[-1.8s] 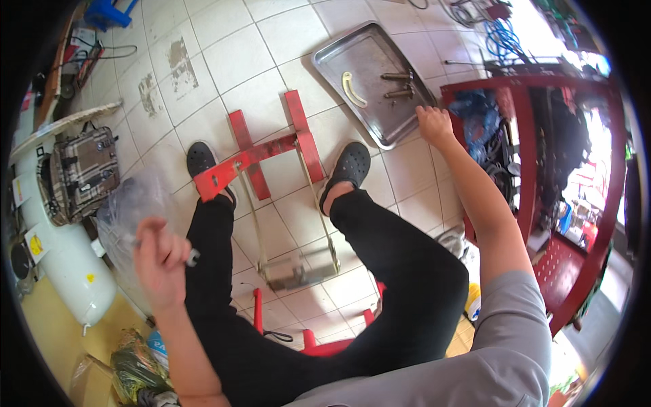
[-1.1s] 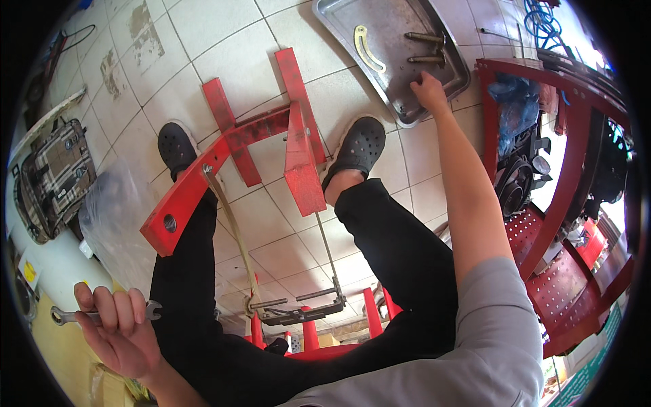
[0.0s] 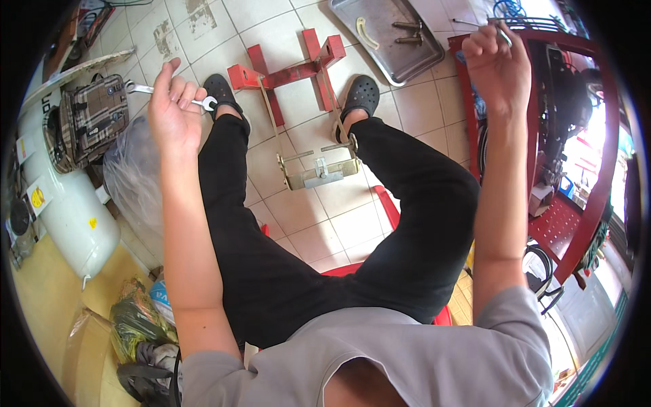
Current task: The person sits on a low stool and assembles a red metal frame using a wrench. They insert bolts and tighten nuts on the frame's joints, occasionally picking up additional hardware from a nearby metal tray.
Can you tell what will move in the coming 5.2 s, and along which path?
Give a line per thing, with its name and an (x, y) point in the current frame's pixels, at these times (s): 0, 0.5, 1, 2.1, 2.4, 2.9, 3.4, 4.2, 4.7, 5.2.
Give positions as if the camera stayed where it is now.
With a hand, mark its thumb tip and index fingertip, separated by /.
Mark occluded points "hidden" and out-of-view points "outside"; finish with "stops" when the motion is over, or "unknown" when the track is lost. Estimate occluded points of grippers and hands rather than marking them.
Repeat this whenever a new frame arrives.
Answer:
silver combination wrench: (171, 96) (187, 83) (176, 83) (220, 69) (223, 64) (212, 71) (195, 103) (271, 87) (266, 102) (279, 99)
curved slotted brass plate: (364, 35) (364, 35) (364, 35) (364, 35) (364, 35) (364, 35) (363, 36) (379, 43) (317, 65) (320, 80)
small steel bolt: (503, 38) (445, 49) (421, 33) hidden hidden (445, 46) hidden hidden hidden hidden
left hand: (164, 65)/(177, 59) (186, 53)/(196, 51) (174, 52)/(184, 48) (223, 33)/(233, 33) (237, 34)/(242, 34) (225, 42)/(234, 42) (185, 99)/(200, 107) (269, 72)/(282, 83) (276, 88)/(283, 92) (293, 85)/(294, 87)
right hand: (498, 26)/(490, 27) (456, 41)/(454, 44) (432, 29)/(431, 30) (463, 26)/(451, 24) (465, 35)/(457, 37) (449, 38)/(439, 36) (375, 48)/(389, 43) (383, 54)/(386, 47) (336, 89)/(332, 81) (333, 110)/(336, 96)

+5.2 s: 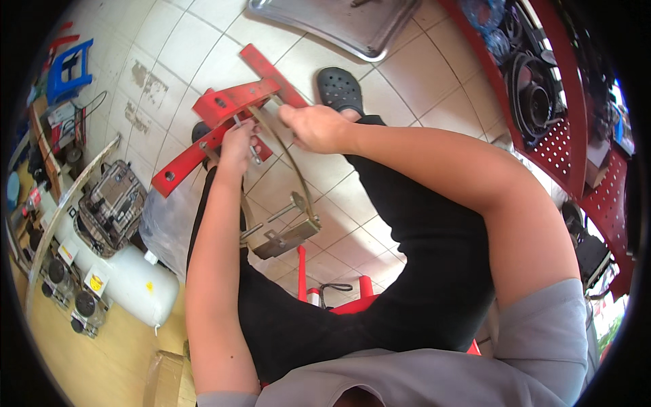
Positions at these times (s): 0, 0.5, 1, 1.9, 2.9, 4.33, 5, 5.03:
silver combination wrench: (247, 140) (267, 125) (285, 103) (286, 89) (278, 86) (278, 89) stops
curved slotted brass plate: (275, 103) (282, 117) (293, 104) (299, 97) (294, 97) (296, 105) stops
left hand: (253, 119)/(258, 119) (260, 96)/(274, 101) (276, 80)/(292, 93) (275, 75)/(290, 84) (279, 80)/(281, 79) (275, 77)/(284, 81) (281, 82)/(287, 84) (281, 83)/(287, 85)
right hand: (297, 135)/(293, 118) (292, 146)/(292, 122) (325, 103)/(331, 92) (301, 124)/(313, 107) (301, 114)/(315, 106) (300, 125)/(311, 111) (298, 130)/(308, 109) (298, 130)/(307, 110)

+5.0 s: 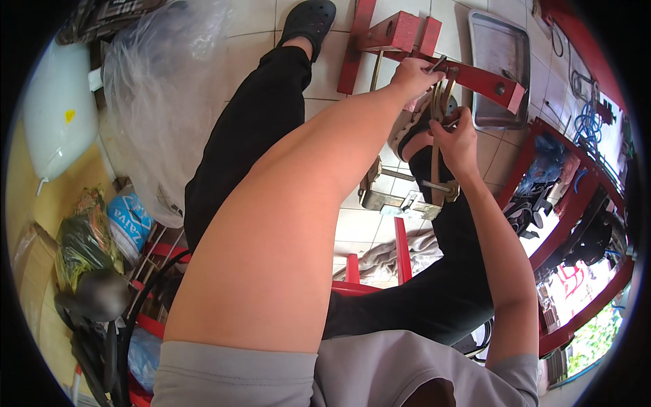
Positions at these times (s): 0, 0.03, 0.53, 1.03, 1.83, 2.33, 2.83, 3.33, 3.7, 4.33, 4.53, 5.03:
silver combination wrench: (429, 73) (429, 73) (424, 73) (423, 74) (424, 74) (425, 73) (413, 76) (406, 70) (395, 73) (391, 75) (393, 76) (386, 70)
curved slotted brass plate: (436, 99) (436, 99) (433, 98) (434, 100) (430, 99) (435, 96) (428, 85) (422, 79) (416, 76) (408, 70) stops
left hand: (444, 76)/(437, 78) (443, 76)/(437, 78) (440, 76)/(433, 77) (440, 77)/(431, 78) (442, 78)/(432, 73) (441, 76)/(436, 71) (426, 73)/(430, 70) (416, 68)/(419, 70) (414, 63)/(412, 64) (406, 66)/(411, 62) (412, 69)/(412, 65) (412, 58)/(408, 63)
right hand: (432, 120)/(449, 117) (433, 120)/(449, 117) (436, 118)/(449, 119) (436, 118)/(449, 118) (434, 114)/(445, 116) (443, 126)/(447, 120) (440, 124)/(441, 115) (433, 118)/(435, 110) (444, 113)/(441, 109) (400, 88)/(415, 84) (389, 73)/(404, 73) (401, 84)/(392, 85)

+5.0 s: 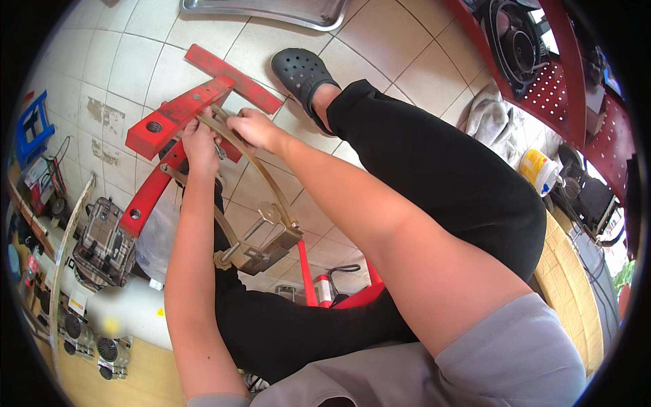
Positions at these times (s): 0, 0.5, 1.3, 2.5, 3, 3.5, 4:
silver combination wrench: (212, 142) (209, 144) (222, 134) (231, 99) (242, 88) (248, 84) (238, 82)
curved slotted brass plate: (220, 119) (222, 131) (227, 126) (247, 102) (266, 90) stops
left hand: (208, 108)/(213, 112) (204, 108)/(209, 108) (208, 103)/(213, 104) (232, 98)/(228, 83) (244, 81)/(237, 73) (249, 79)/(246, 72) (237, 77)/(240, 72)
right hand: (231, 127)/(235, 129) (230, 131)/(230, 136) (259, 109)/(256, 119) (232, 71)/(236, 66) (255, 56)/(256, 48) (248, 49)/(253, 47) (246, 57)/(247, 48)

